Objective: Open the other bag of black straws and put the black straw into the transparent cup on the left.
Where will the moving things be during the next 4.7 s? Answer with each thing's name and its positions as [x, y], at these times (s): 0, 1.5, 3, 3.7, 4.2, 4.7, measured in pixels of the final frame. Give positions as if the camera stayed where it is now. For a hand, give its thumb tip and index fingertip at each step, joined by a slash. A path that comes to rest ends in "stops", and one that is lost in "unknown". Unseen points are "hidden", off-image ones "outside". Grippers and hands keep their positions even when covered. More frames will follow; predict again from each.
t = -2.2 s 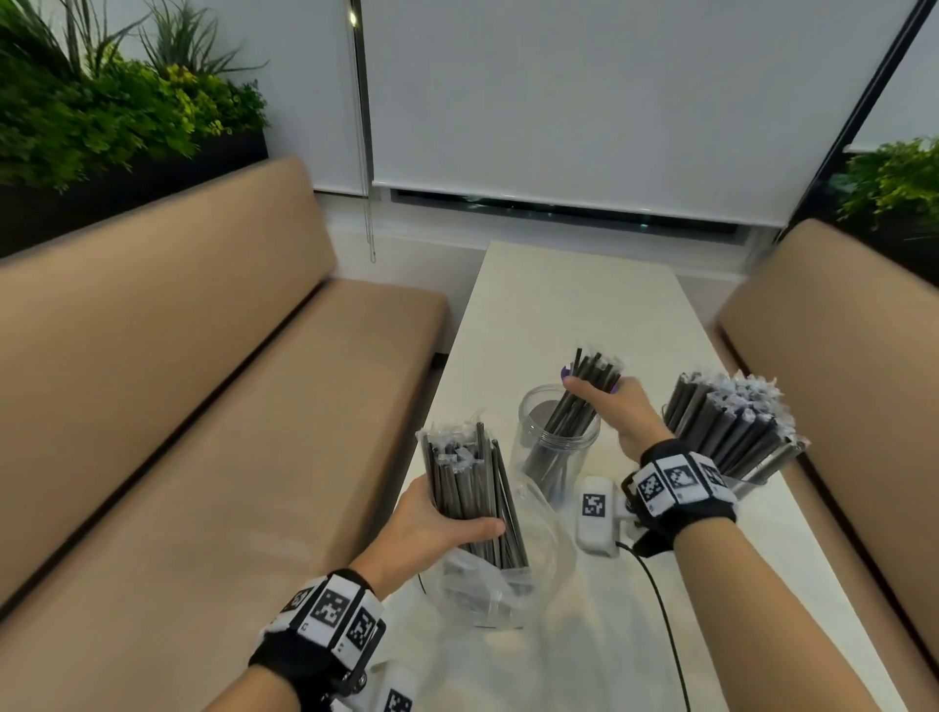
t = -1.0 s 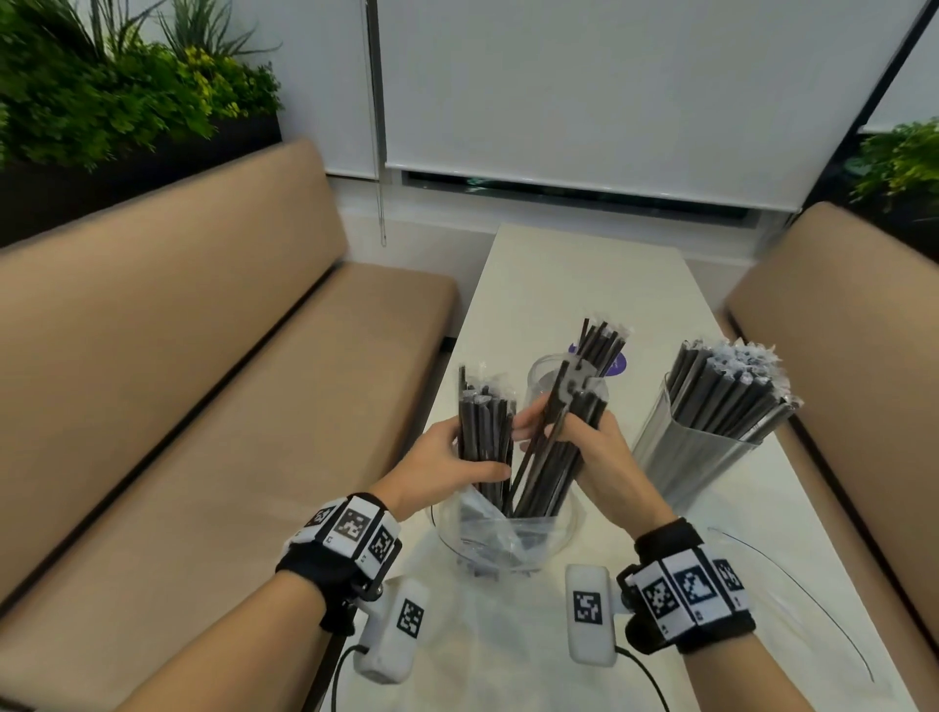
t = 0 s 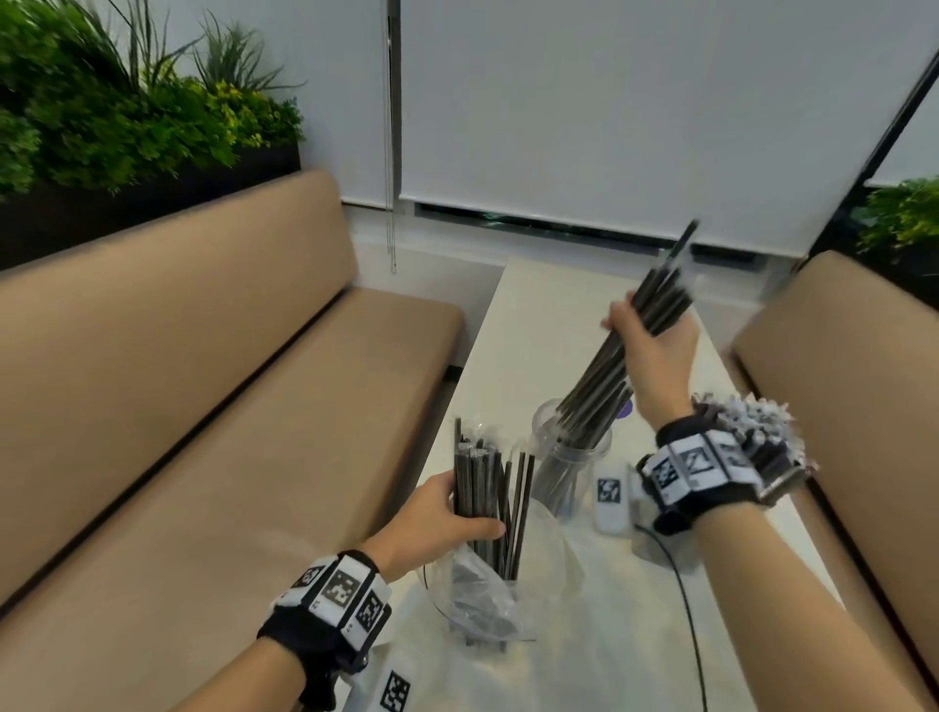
bundle of wrapped black straws: [487, 502] [472, 512] [468, 514] [540, 507] [671, 314] hidden
handful of black straws: [619, 360] [594, 398] hidden hidden hidden hidden
handful of black straws: hidden [546, 503] [571, 420] hidden hidden hidden
clear plastic bag: [491, 595] [501, 608] [486, 621] [505, 623] [526, 645] [526, 645]
left hand: [503, 530]/[499, 494] [503, 552]/[501, 490] [497, 551]/[490, 477] [517, 591]/[525, 489] [502, 583]/[480, 538] unknown
right hand: [618, 304]/[624, 301] [529, 457]/[528, 458] [546, 390]/[579, 363] [516, 477]/[513, 482] [692, 227]/[692, 243] unknown

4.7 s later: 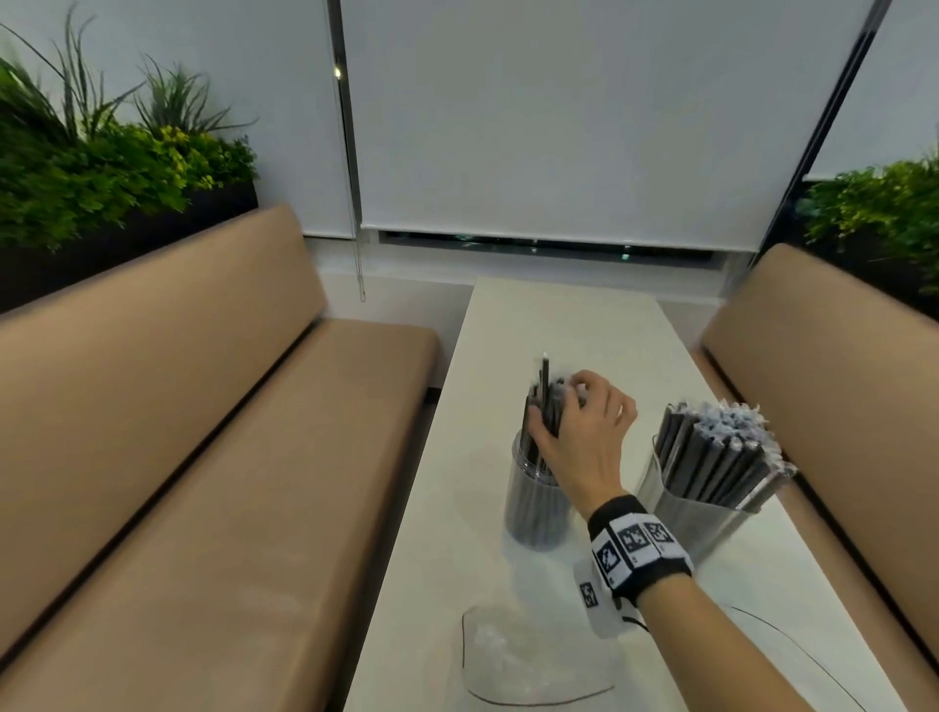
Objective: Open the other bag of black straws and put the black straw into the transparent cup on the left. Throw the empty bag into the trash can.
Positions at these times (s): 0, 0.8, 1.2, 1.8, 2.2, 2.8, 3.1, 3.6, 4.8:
clear plastic bag: [531, 661] [531, 661] [531, 661] [531, 661] [531, 661] [531, 661] outside [532, 709] hidden
clear plastic bag: [785, 668] [785, 668] [785, 668] [785, 668] [785, 668] [665, 673] [552, 699] outside hidden

